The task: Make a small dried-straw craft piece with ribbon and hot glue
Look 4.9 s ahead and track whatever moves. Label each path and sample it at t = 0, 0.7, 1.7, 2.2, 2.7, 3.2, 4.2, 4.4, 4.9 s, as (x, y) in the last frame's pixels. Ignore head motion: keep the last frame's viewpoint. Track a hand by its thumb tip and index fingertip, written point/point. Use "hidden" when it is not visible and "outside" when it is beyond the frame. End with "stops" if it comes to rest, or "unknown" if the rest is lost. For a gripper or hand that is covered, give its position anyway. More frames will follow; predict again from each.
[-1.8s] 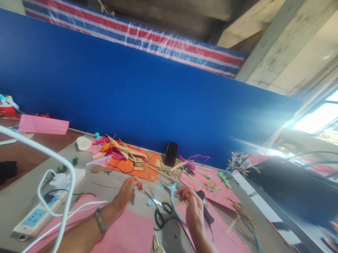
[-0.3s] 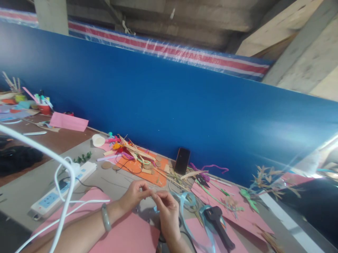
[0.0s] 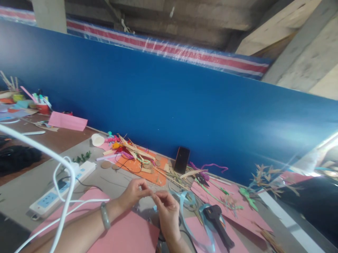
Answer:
thin straw strip: (152, 193) (151, 193) (153, 196) (152, 193) (155, 189) (169, 186) (177, 175) (169, 169) hidden
left hand: (153, 191)/(147, 194) (153, 191)/(146, 191) (154, 196)/(149, 197) (152, 183)/(148, 191) (153, 187)/(151, 190) (145, 177)/(141, 187) (147, 183)/(149, 189) (151, 182)/(150, 186) (142, 221)/(136, 212)
right hand: (153, 194)/(155, 198) (153, 194)/(154, 198) (154, 196)/(155, 202) (158, 190)/(155, 196) (158, 190)/(153, 192) (170, 188)/(166, 202) (180, 170)/(177, 178) (170, 166)/(169, 171) (148, 167)/(147, 171)

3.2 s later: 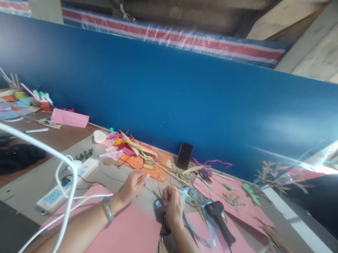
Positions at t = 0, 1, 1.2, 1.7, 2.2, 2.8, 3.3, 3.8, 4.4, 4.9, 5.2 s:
small woven straw piece: (170, 164) (170, 164) (170, 164) (170, 164) (170, 164) (169, 163) (157, 162) (145, 176) (147, 184) (146, 185) (145, 188)
thin straw strip: (171, 183) (179, 172) (171, 167) hidden hidden hidden hidden hidden hidden hidden hidden
folded straw piece: hidden (149, 162) (149, 162) (148, 160) (156, 168) (146, 159) stops
left hand: (147, 175)/(143, 185) (149, 180)/(151, 186) (152, 180)/(152, 184) (144, 219)/(138, 210) (126, 235)/(130, 230) (144, 178)/(142, 182) (145, 175)/(145, 170) (145, 174)/(143, 179) (149, 180)/(147, 183) (147, 182)/(145, 185) (147, 186)/(140, 186)
right hand: (172, 186)/(168, 199) (183, 167)/(180, 175) (172, 163)/(171, 168) (150, 164)/(149, 168) (157, 168)/(157, 176) (168, 158)/(170, 157) (157, 162)/(160, 166) (146, 179)/(149, 175) (147, 183)/(151, 181) (149, 181)/(153, 171) (151, 181)/(155, 173)

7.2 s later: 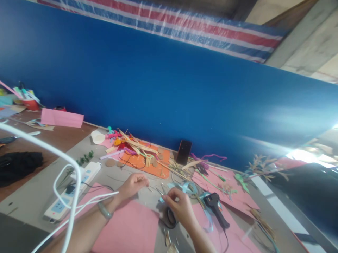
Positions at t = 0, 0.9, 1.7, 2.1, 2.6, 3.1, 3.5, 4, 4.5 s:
black-handled scissors: (167, 207) (180, 198) (157, 167) stops
small woven straw piece: (144, 181) (135, 179) (133, 179) (133, 178) (132, 178) (132, 178) (131, 180) hidden hidden
small blue ribbon offcut: (162, 200) (172, 199) hidden hidden hidden hidden hidden hidden hidden
left hand: (149, 181)/(146, 188) (132, 179)/(134, 182) (133, 178)/(132, 183) (133, 178)/(133, 182) (132, 170)/(133, 173) (131, 181)/(133, 182) (130, 180)/(130, 185) (130, 170)/(131, 173) unknown
right hand: (164, 196)/(169, 202) (186, 205)/(184, 199) (169, 167)/(167, 167) (169, 172)/(170, 175) (179, 171)/(178, 174) (171, 186)/(167, 186) (169, 183)/(166, 185) (164, 181)/(162, 183) (160, 175)/(158, 176)

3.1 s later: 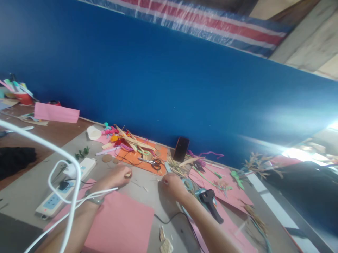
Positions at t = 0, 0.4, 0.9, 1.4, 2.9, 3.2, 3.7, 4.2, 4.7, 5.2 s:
left hand: (127, 177)/(129, 178) (126, 176)/(126, 181) (127, 166)/(128, 169) unknown
right hand: (167, 182)/(164, 182) (165, 179)/(163, 181) (161, 178)/(158, 179) (157, 172)/(155, 173) (158, 177)/(154, 179) (156, 180)/(156, 183) (145, 173)/(144, 174) (142, 181)/(141, 183) (143, 200)/(139, 195) (140, 215)/(136, 193)

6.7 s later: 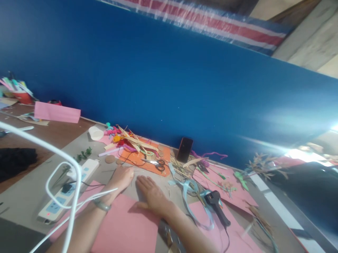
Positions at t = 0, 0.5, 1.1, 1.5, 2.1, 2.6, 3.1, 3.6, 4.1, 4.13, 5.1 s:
long light blue ribbon: (186, 186) (186, 186) (200, 186) (195, 185) (191, 183) (189, 181) (195, 181) (195, 191) (197, 188) stops
left hand: (131, 173)/(132, 176) (134, 174)/(136, 177) (137, 176)/(137, 179) stops
right hand: (135, 206)/(138, 180) (146, 196)/(152, 177) (176, 183)/(178, 174) (184, 195)/(179, 191) (177, 187)/(171, 174) (174, 191)/(165, 176) (185, 183)/(176, 170) (191, 171)/(189, 174) (174, 203)/(170, 187) (173, 204)/(168, 187) (165, 187)/(158, 180)

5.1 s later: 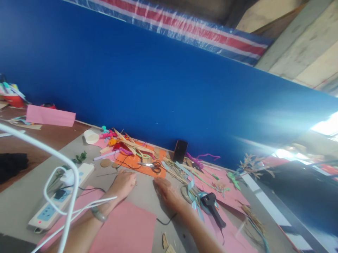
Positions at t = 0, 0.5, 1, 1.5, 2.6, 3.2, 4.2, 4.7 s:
right hand: (161, 189)/(154, 182) (163, 193)/(156, 183) (167, 194)/(164, 187) (163, 182)/(161, 183) (161, 189)/(169, 189) (158, 190)/(159, 194) (266, 211)/(265, 222) unknown

